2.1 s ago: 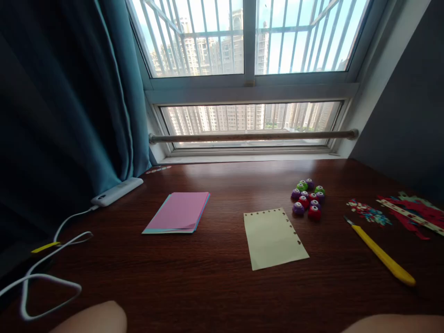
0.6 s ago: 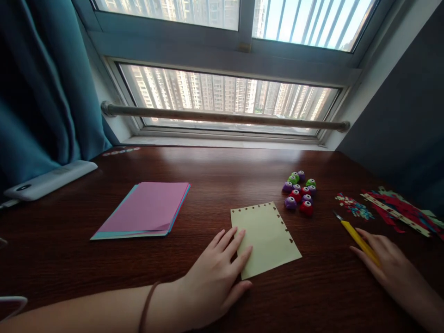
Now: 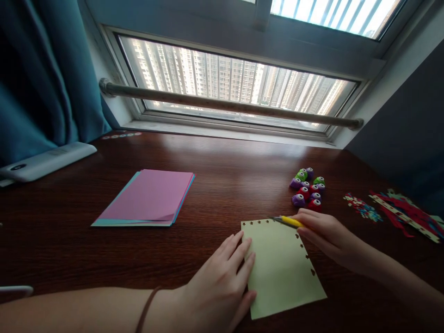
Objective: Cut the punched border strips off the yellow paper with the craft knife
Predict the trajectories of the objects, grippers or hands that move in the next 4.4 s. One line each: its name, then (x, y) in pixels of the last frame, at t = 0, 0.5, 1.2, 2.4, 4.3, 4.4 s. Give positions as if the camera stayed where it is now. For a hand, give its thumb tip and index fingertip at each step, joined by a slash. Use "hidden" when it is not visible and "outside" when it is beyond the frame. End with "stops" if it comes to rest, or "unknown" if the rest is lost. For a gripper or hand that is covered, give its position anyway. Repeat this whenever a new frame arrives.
yellow paper sheet: (280, 266) (286, 271) (290, 275) (287, 279) (277, 276) (277, 271)
yellow craft knife: (297, 224) (273, 223) (272, 225) (272, 229) (321, 226) (318, 228)
right hand: (298, 229)/(294, 233) (268, 224)/(276, 227) (269, 225)/(274, 229) (277, 223)/(278, 228) (320, 223)/(324, 227) unknown

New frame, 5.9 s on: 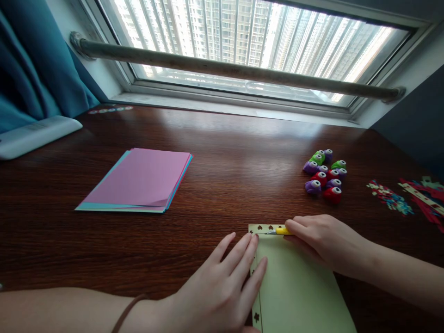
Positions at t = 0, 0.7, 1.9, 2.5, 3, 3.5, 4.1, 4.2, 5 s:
yellow paper sheet: (297, 285) (296, 286) (297, 285) (297, 285) (295, 283) (295, 284) (291, 299) (285, 312) (276, 295)
yellow craft knife: (287, 230) (285, 230) (299, 227) (320, 230) (351, 234) (353, 234) (403, 246) (402, 251) (420, 265)
left hand: (266, 332)/(268, 264) (269, 330)/(269, 262) outside/(268, 265) outside/(266, 262) outside/(265, 265) (261, 332)/(267, 263) outside/(268, 278) outside/(269, 278) (264, 298)/(294, 263)
right hand: (290, 236)/(294, 240) (295, 236)/(295, 241) (305, 231)/(310, 237) (325, 234)/(334, 240) (353, 237)/(352, 239) (356, 239)/(355, 241) (403, 256)/(389, 235) (406, 261)/(395, 236) (300, 226)/(304, 198)

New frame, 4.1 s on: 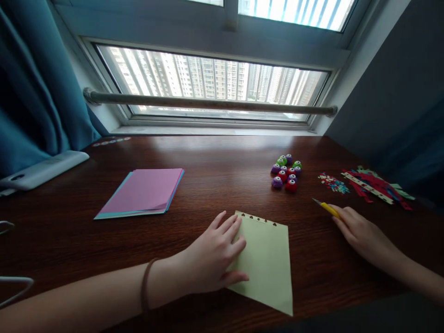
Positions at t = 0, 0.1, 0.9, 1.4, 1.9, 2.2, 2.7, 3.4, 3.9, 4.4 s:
yellow paper sheet: (262, 261) (258, 271) (252, 261) (247, 260) (240, 251) (239, 252) (240, 252) (247, 249) stops
yellow craft knife: (332, 211) (333, 215) (342, 222) stops
L-shaped punched yellow paper strip: hidden hidden (264, 216) (267, 206) (255, 208) (251, 210) (262, 203) (274, 194) (398, 175) (394, 190)
left hand: (249, 279)/(242, 244) (253, 285)/(243, 244) (239, 255)/(257, 230) (241, 261)/(259, 232) (256, 291)/(274, 273) (261, 303)/(279, 276) (255, 314)/(276, 282) (255, 319)/(279, 290) (248, 305)/(286, 291) (250, 297)/(287, 288)
right hand: (334, 218)/(328, 208) (338, 223)/(332, 208) (265, 209)/(268, 190) (270, 202)/(272, 189) (281, 217)/(281, 200) (285, 249)/(287, 223) (290, 224)/(287, 213) (274, 191)/(277, 191) (402, 166)/(400, 170) (388, 158)/(387, 160)

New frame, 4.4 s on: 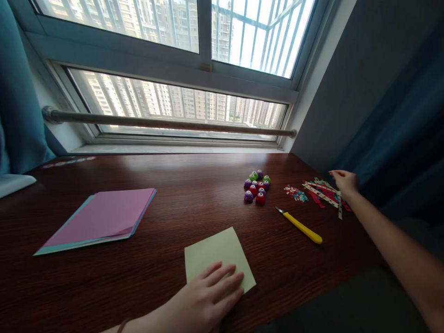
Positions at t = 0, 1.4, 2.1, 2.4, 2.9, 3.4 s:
yellow paper sheet: (219, 264) (221, 232) (218, 238) (223, 240) stops
bunch of colorful paper punches: (257, 187) (257, 187) (257, 187) (254, 185) (238, 183) (212, 181)
left hand: (216, 313)/(250, 295) (222, 306)/(232, 255) (222, 284)/(230, 256) (244, 230)/(256, 224) (231, 209)/(240, 201) (209, 208)/(219, 197)
right hand: (331, 171)/(331, 173) (242, 218)/(241, 200) (249, 172)/(262, 168) (265, 160)/(258, 167) (239, 162)/(238, 168) (209, 159)/(208, 166)

